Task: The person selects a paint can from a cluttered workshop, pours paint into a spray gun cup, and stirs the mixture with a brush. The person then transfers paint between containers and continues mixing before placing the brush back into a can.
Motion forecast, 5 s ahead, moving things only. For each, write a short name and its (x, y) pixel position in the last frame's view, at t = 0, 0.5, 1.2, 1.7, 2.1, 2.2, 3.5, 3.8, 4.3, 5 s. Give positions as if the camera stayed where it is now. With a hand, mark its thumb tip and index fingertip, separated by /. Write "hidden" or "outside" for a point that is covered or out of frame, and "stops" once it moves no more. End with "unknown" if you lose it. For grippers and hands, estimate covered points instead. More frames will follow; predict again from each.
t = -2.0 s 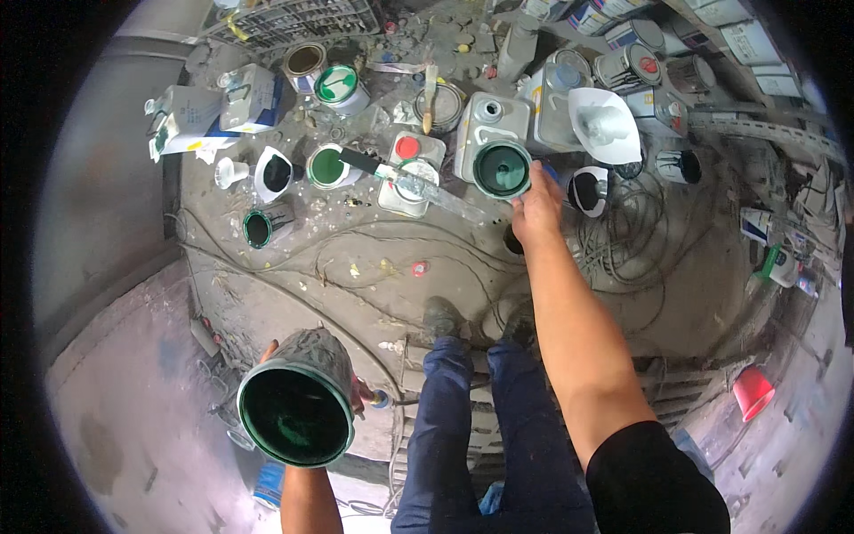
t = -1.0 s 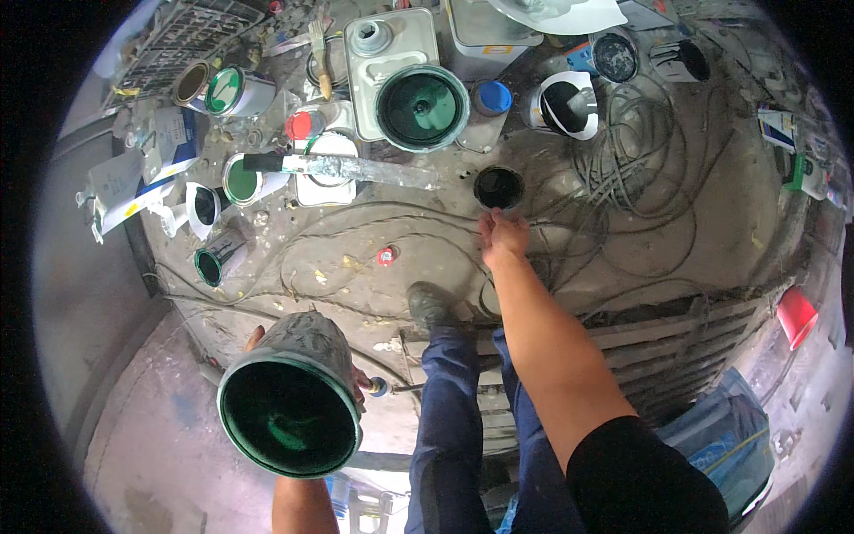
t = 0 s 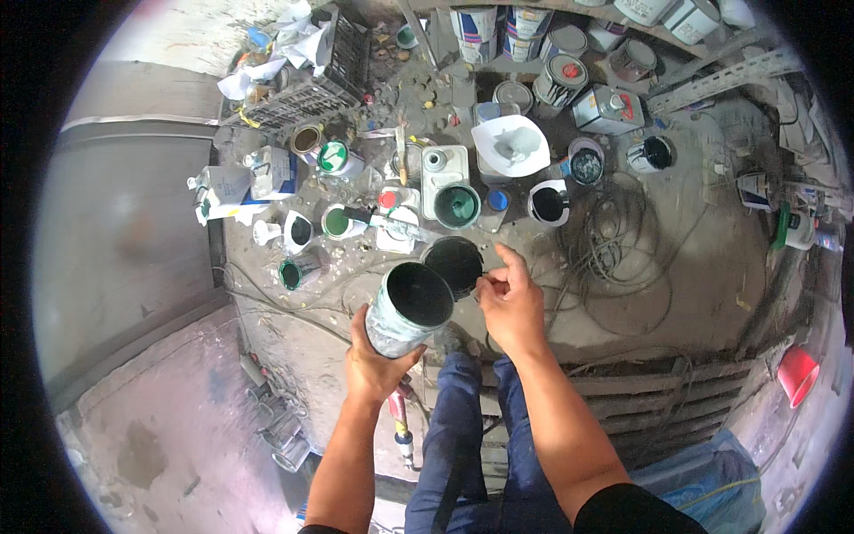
spray gun with metal cup: (406, 312) (436, 306) (466, 305) (464, 308) (458, 309) (455, 310) (463, 247) (504, 179) (445, 84) (280, 300)
small dark plastic cup: (454, 264) (468, 251) (496, 265) (494, 267) (488, 269) (485, 270) (507, 218) (571, 151) (685, 24) (714, 10)
left hand: (420, 349)/(363, 306) (444, 349)/(385, 302) (468, 348)/(419, 300) (465, 352)/(415, 302) (459, 353)/(408, 304) (457, 354)/(407, 305) (469, 308)/(400, 246) (520, 245)/(433, 178) (494, 162)/(388, 82) (369, 321)/(333, 284)
right hand: (481, 283)/(498, 249) (504, 261)/(510, 227) (525, 277)/(533, 248) (522, 281)/(531, 252) (515, 283)/(524, 253) (512, 282)/(521, 254) (538, 231)/(546, 195) (603, 166)/(608, 130) (713, 53)/(711, 37) (730, 21)/(735, 26)

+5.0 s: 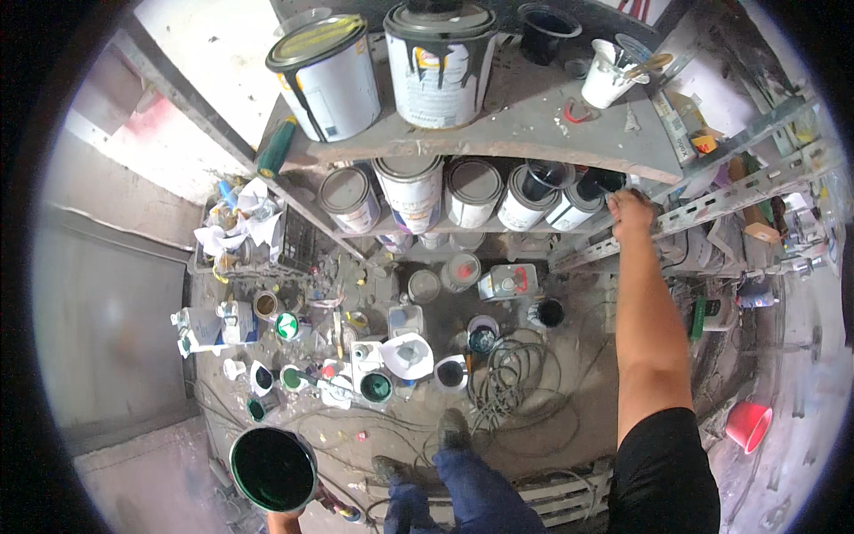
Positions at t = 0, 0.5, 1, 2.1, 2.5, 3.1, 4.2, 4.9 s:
spray gun with metal cup: (276, 471) (255, 487) (247, 480) (264, 449) (272, 453) (273, 462) (299, 519) outside
paint-stained can lid: (482, 340) (482, 340) (482, 340) (526, 326) (542, 307) (533, 307) (485, 350) hidden
left hand: (320, 484)/(301, 464) (301, 492)/(282, 477) (304, 497)/(288, 488) (317, 455)/(301, 445) (319, 455)/(302, 445) (320, 458)/(303, 448) (299, 515)/(281, 507) outside
right hand: (617, 187)/(625, 185) (590, 260)/(596, 248) (491, 363)/(498, 360) (534, 340)/(548, 327) (550, 322)/(549, 312) (541, 313)/(558, 302) (399, 500)/(391, 477) outside

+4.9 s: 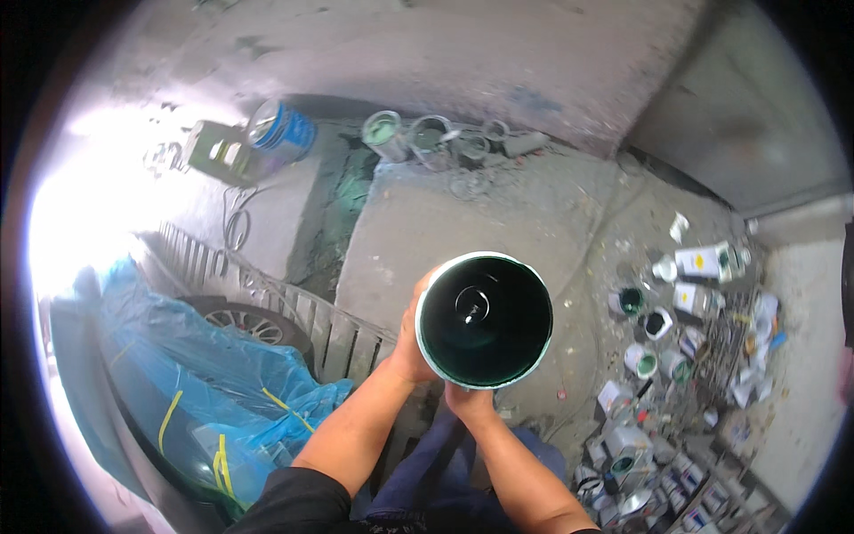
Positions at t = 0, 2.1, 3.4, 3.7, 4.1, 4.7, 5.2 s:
spray gun with metal cup: (483, 323) (323, 223) (329, 232) (327, 230) (326, 231) (320, 218) (296, 200)
left hand: (468, 340)/(450, 286) (323, 247)/(316, 251) (328, 259)/(320, 264) (326, 256)/(318, 262) (324, 258)/(323, 265) (319, 249)/(322, 248) (314, 222)/(315, 225)
right hand: (447, 370)/(452, 348) (376, 232)/(385, 229) (365, 238)/(376, 236) stops

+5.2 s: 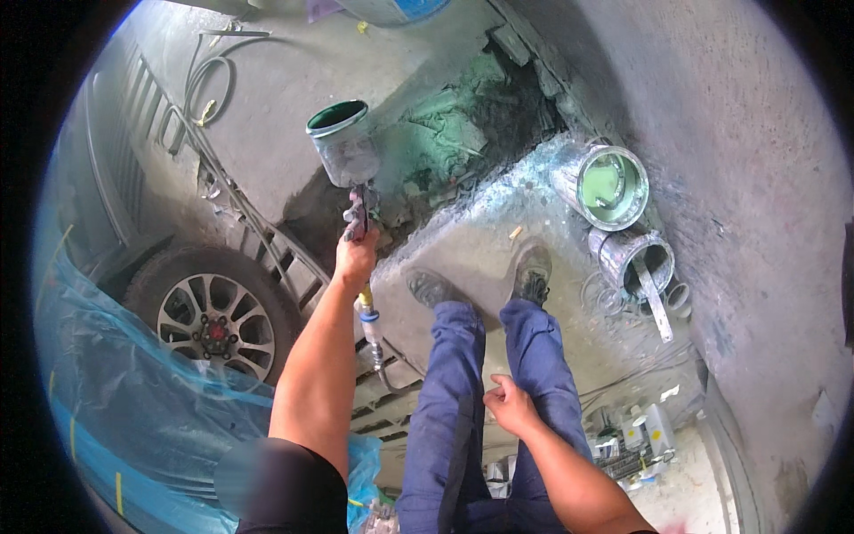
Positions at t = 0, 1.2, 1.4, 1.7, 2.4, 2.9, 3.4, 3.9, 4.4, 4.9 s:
spray gun with metal cup: (346, 147) (329, 278) (373, 251) (369, 251) (366, 230) (383, 198) (403, 183) (421, 193) (403, 182) (384, 173)
blue solvent drum: (396, 8) (396, 8) (396, 8) (396, 8) outside (337, 5) (344, 66) (372, 80) (352, 71) outside
wooden-handled brush: hidden outside outside outside outside outside (349, 133) (383, 197) (367, 148) outside
left hand: (377, 232)/(375, 234) (359, 295)/(360, 296) (383, 298)/(374, 279) (393, 297)/(383, 281) (386, 273)/(375, 265) (403, 272)/(397, 267) (421, 261)/(420, 257) (437, 260)/(437, 257) (422, 261)/(421, 255) (400, 253)/(393, 248)
right hand: (487, 396)/(494, 378) outside outside outside outside (319, 14)/outside (369, 123)/(316, 113) (392, 165)/(359, 162) (381, 139)/(338, 127) outside

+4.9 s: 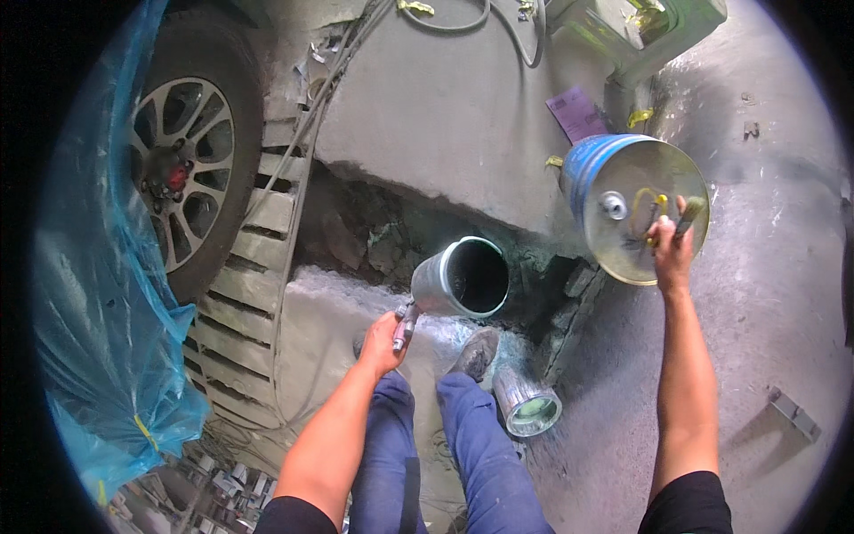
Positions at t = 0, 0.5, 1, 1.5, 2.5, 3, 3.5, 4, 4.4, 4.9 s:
spray gun with metal cup: (456, 279) (414, 287) (425, 302) (447, 309) (461, 318) (465, 329) (474, 333) (474, 331) (483, 338) (480, 346)
blue solvent drum: (632, 204) (644, 189) stops
wooden-handled brush: (687, 219) (714, 196) (673, 259) (518, 354) (525, 374) (526, 355) (508, 360) (550, 377) (551, 357) (527, 394)
left hand: (402, 334)/(402, 325) (382, 339)/(384, 327) (379, 345)/(382, 331) (382, 344)/(387, 332) (382, 345)/(387, 330) (386, 346)/(390, 337) (397, 350)/(405, 339) (394, 352)/(398, 343) (402, 359)/(401, 354) (399, 362)/(398, 359)
right hand: (662, 219)/(673, 200) (692, 195)/(701, 203) (689, 297)/(702, 274) (572, 387)/(575, 364) (574, 400)/(561, 385) (564, 379)/(565, 359) (512, 370)/(511, 351) (591, 397)/(597, 374) (586, 371)/(590, 352) (564, 402)/(561, 387)

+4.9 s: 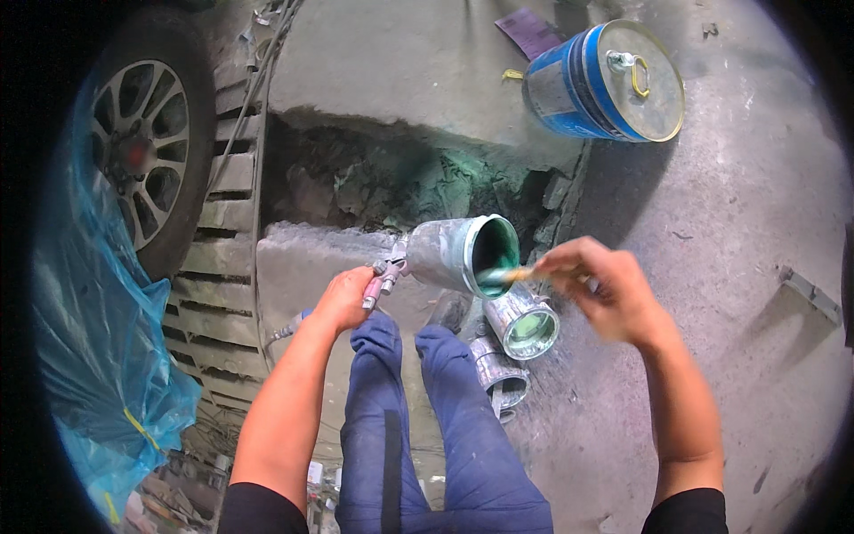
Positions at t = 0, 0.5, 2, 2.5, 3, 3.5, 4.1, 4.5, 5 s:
wooden-handled brush: (511, 275) (512, 250) (507, 275) (501, 246) (553, 290) (534, 252) (512, 263) (523, 267) (538, 274)
right hand: (557, 280)/(549, 260) (557, 276)/(545, 252) (540, 290)/(532, 270) (523, 266)/(512, 250) (598, 292)/(595, 276) (579, 266)/(582, 250) (556, 274)/(548, 255) (519, 266)/(501, 252) (592, 298)/(585, 282)

